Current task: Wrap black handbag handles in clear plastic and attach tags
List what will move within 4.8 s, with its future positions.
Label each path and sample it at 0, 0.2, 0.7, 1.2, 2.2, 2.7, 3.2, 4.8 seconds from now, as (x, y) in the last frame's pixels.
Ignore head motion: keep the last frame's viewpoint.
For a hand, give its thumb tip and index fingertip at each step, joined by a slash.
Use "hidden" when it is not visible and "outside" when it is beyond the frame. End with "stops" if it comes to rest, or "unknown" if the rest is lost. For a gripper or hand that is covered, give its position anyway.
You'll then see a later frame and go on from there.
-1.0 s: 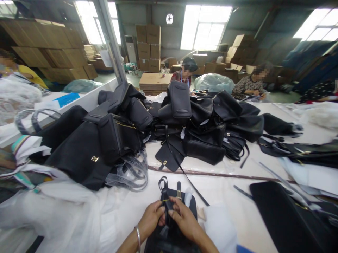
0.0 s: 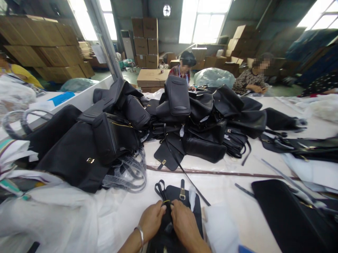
black handbag with straps: (175, 219) (177, 220) (180, 218) (182, 214) (181, 226) (180, 245) outside outside
left hand: (165, 207)/(165, 214) (164, 210)/(158, 220) (143, 179)/(139, 191) (147, 158)/(146, 168) unknown
right hand: (175, 207)/(172, 210) (178, 202)/(177, 209) (184, 198)/(181, 205) (191, 198)/(185, 201) outside/(193, 247) unknown

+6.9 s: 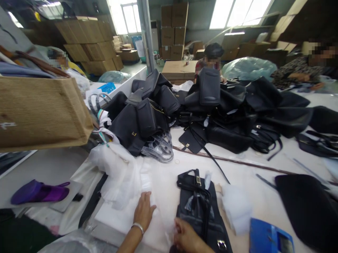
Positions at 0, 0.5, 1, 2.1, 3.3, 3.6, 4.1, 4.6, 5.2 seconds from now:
clear plastic sleeve: hidden (195, 242) (206, 233) (178, 248) (179, 228) (176, 225) (175, 219) (177, 220) (182, 225)
left hand: (151, 205)/(151, 193) (196, 246)/(199, 244) (213, 237)/(202, 236) outside (179, 232)/(174, 231) (177, 228)/(172, 227) (174, 224)/(171, 222) (175, 224)/(173, 222) (179, 224)/(182, 229)
right hand: (170, 234)/(174, 232) outside outside (182, 252)/outside (221, 230)/(213, 217) (213, 231)/(206, 231) (212, 229)/(208, 232) (201, 218)/(199, 218) (192, 224)/(184, 218)

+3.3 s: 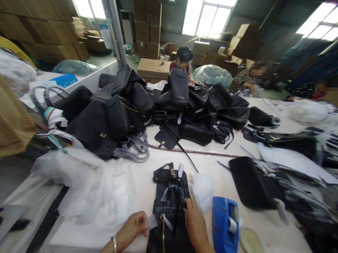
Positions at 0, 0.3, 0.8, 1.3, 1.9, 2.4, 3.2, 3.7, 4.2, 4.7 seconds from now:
black handbag with straps: (172, 207) (172, 206) (171, 207) (171, 204) (172, 203) (172, 202) (172, 200) (171, 204) (174, 207) (174, 207)
clear plastic sleeve: (152, 222) (150, 220) (149, 216) (150, 217) (155, 221) (152, 217) (142, 211) (153, 181) (160, 173) (160, 173)
left hand: (151, 226)/(146, 227) (149, 223)/(145, 224) (147, 220)/(143, 219) (148, 220)/(146, 218) (152, 219)/(154, 223) (153, 209)/(153, 218) (163, 190)/(165, 200) (139, 196)/(142, 191) (121, 209)/(121, 213) (123, 202)/(122, 211)
right hand: (189, 212)/(183, 204) (182, 215)/(176, 217) (181, 213)/(178, 217) (170, 207)/(168, 207) (163, 214)/(156, 211) (163, 210)/(157, 207) (166, 205)/(160, 183) (166, 179)/(162, 175) (146, 204)/(143, 204) (125, 209)/(130, 208)

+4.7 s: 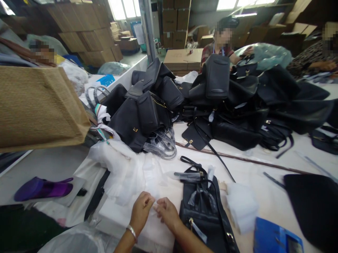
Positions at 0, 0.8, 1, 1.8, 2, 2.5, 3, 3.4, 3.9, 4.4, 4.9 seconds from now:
clear plastic sleeve: (155, 207) (168, 221) (177, 230) outside outside (199, 236) (191, 226) (193, 225) (193, 224) (194, 229) (191, 227)
left hand: (154, 198)/(153, 206) (165, 203)/(168, 199) (188, 227)/(186, 232) unknown
right hand: (155, 205)/(159, 204) (168, 218)/(172, 222) unknown

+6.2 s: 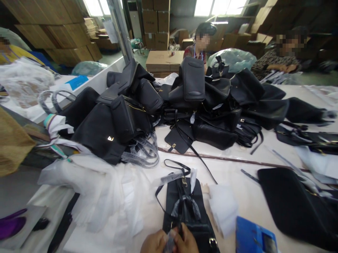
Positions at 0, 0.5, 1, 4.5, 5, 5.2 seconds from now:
black handbag with straps: (187, 214) (186, 213) (186, 213) outside outside outside
clear plastic sleeve: (170, 242) hidden hidden outside outside outside
right hand: (171, 228)/(174, 232) (179, 191)/(177, 185) (178, 180)/(176, 181) outside outside outside

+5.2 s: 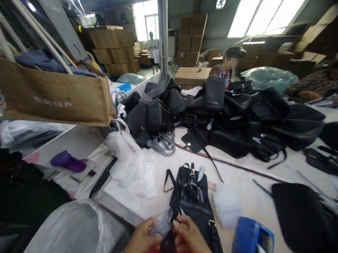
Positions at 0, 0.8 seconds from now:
clear plastic sleeve: (163, 224) (158, 234)
left hand: (165, 238)/(162, 232) (159, 243)/(159, 247)
right hand: (176, 224)/(177, 226) (179, 226)/(170, 210)

